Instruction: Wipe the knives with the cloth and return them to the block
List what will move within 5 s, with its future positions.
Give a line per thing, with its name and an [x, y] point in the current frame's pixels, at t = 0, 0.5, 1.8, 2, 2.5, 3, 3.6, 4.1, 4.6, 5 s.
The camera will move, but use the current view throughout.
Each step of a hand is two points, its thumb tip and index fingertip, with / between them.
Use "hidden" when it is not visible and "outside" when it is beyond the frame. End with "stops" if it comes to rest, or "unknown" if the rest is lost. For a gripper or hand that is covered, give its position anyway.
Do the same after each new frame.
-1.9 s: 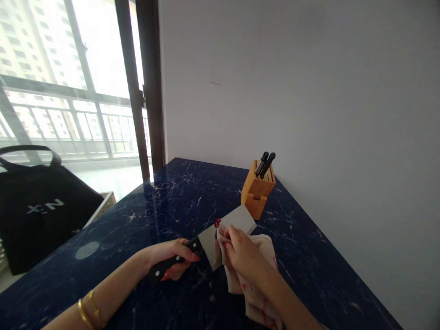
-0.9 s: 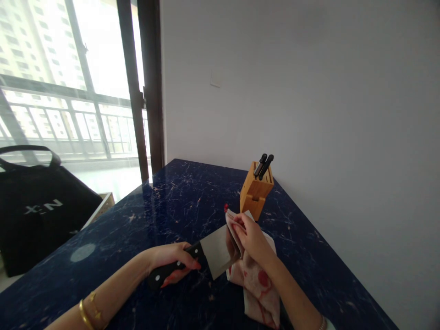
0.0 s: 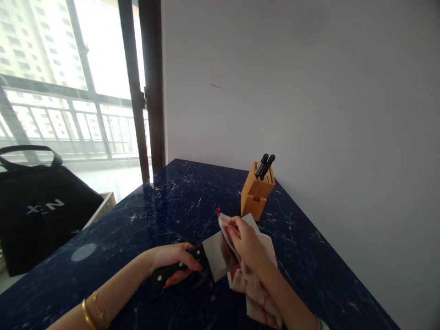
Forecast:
cleaver with black handle: [214, 251] [216, 235] [212, 243] [214, 241] [214, 249] [215, 251] [215, 236] [210, 242] [211, 244] [211, 246]
white cloth with red pattern: [253, 277] [253, 267] [256, 276] [256, 275] [258, 275] [258, 278] [255, 266] [257, 283] [253, 282] [253, 281]
left hand: [198, 267]/[191, 272] [197, 261]/[185, 267] [195, 258]/[183, 262] [195, 257]/[185, 261] [198, 264]/[187, 266] [197, 267]/[193, 270] [197, 259]/[187, 265] [196, 257]/[185, 260] [196, 258]/[186, 262] [197, 260]/[186, 265]
right hand: [232, 227]/[228, 227] [212, 250]/[208, 252] [246, 232]/[243, 232] [250, 229]/[247, 228] [254, 218]/[252, 218] [240, 223]/[237, 223] [218, 259]/[212, 257] [235, 239]/[231, 239] [235, 233]/[231, 230] [236, 230]/[232, 227]

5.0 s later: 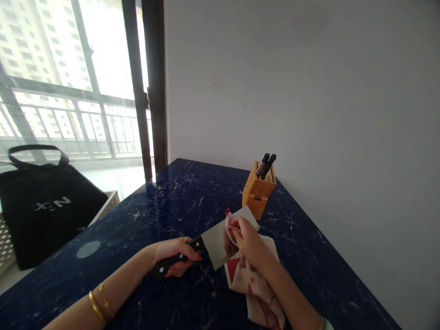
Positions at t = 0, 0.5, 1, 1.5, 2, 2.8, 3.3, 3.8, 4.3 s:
cleaver with black handle: [212, 243] [224, 227] [225, 228] [232, 229] [228, 227] [225, 226] [213, 238] [223, 224] [223, 224]
white cloth with red pattern: [253, 278] [243, 274] [234, 275] [232, 278] [232, 279] [235, 276] [243, 279] stops
left hand: [198, 257]/[188, 261] [198, 263]/[194, 268] [197, 264]/[204, 266] [196, 268]/[197, 273] [196, 266]/[189, 271] [196, 265]/[190, 269] [196, 264]/[192, 261] [196, 263]/[191, 262] [197, 261]/[195, 261]
right hand: [237, 228]/[233, 226] [211, 250]/[198, 236] [209, 248]/[201, 236] [209, 242]/[203, 236] [210, 240]/[207, 242] [210, 240]/[208, 244] [230, 236]/[229, 240] [215, 243]/[208, 245] [218, 247]/[209, 249]

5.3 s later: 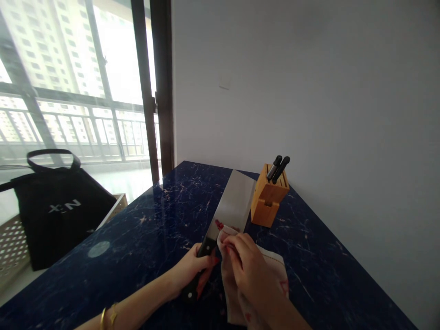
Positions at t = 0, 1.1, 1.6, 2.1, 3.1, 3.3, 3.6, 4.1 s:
cleaver with black handle: [227, 216] [230, 214] [231, 214] [228, 212] [230, 210] [232, 210] [224, 207] [215, 202]
white cloth with red pattern: [249, 280] [247, 284] [247, 285] [248, 285] [249, 286] [248, 286] [248, 288] [248, 290]
left hand: [217, 259]/[211, 268] [221, 265]/[213, 271] [220, 266]/[211, 269] [223, 268]/[212, 279] [224, 260]/[215, 269] [224, 262]/[214, 274] [219, 248]/[209, 256] [200, 230]/[209, 240]
right hand: [231, 248]/[221, 246] [225, 247]/[216, 247] [225, 246]/[216, 246] [222, 254]/[210, 247] [226, 243]/[217, 242] [222, 245]/[212, 244] [231, 242]/[222, 239] [238, 238]/[230, 236]

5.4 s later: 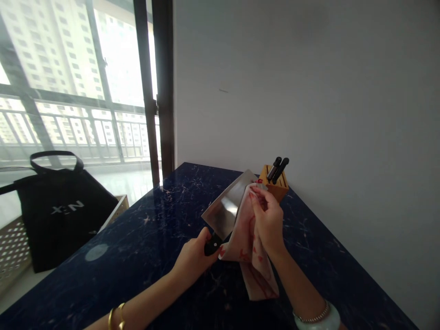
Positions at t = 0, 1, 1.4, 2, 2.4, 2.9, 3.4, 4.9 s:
white cloth with red pattern: [249, 243] [248, 242] [243, 249] [248, 246] [251, 244] [245, 237] [240, 241] [259, 230]
right hand: [256, 196]/[254, 189] [246, 200]/[240, 195] [238, 207]/[230, 204] [245, 202]/[240, 198] [245, 202]/[240, 195] [244, 204]/[234, 192] [229, 219]/[219, 210] [273, 190]/[266, 181]

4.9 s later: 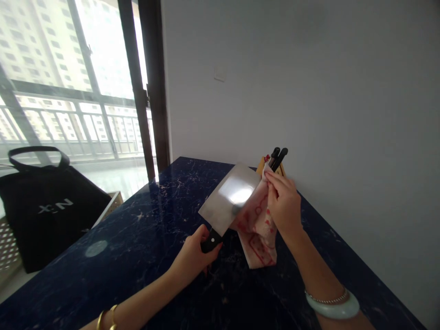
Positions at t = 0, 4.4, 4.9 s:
white cloth with red pattern: [257, 224] [242, 235] [245, 239]
right hand: [272, 182]/[264, 172] [237, 204]/[227, 201] [238, 202]/[232, 203]

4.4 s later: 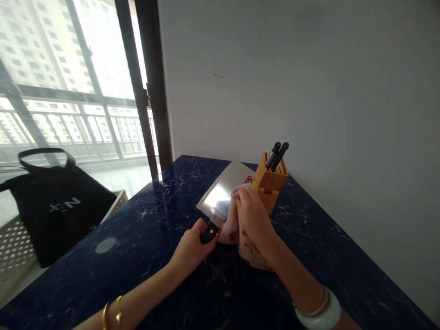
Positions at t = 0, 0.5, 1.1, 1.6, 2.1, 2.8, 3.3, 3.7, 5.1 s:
cleaver with black handle: [222, 200] [222, 202] [228, 204] [232, 207] [235, 212] [231, 208] [232, 213] [228, 213] [218, 192]
white cloth with red pattern: [243, 231] [245, 234] [259, 225] [266, 224] [275, 229] [276, 231] [268, 232] [252, 238] [247, 246]
left hand: [217, 236]/[207, 238] [216, 236]/[206, 238] [218, 240]/[209, 241] [218, 245]/[212, 243] [220, 249]/[212, 248] [219, 244]/[213, 243] [220, 249]/[214, 246] [221, 247]/[214, 245] [212, 237]/[206, 231]
right hand: [237, 200]/[227, 198] [238, 199]/[232, 200] [257, 186]/[254, 184] [274, 182]/[272, 178] [276, 178]/[275, 175] [279, 179]/[275, 179] [263, 182]/[259, 182] [242, 193]/[238, 196] [213, 219]/[206, 222]

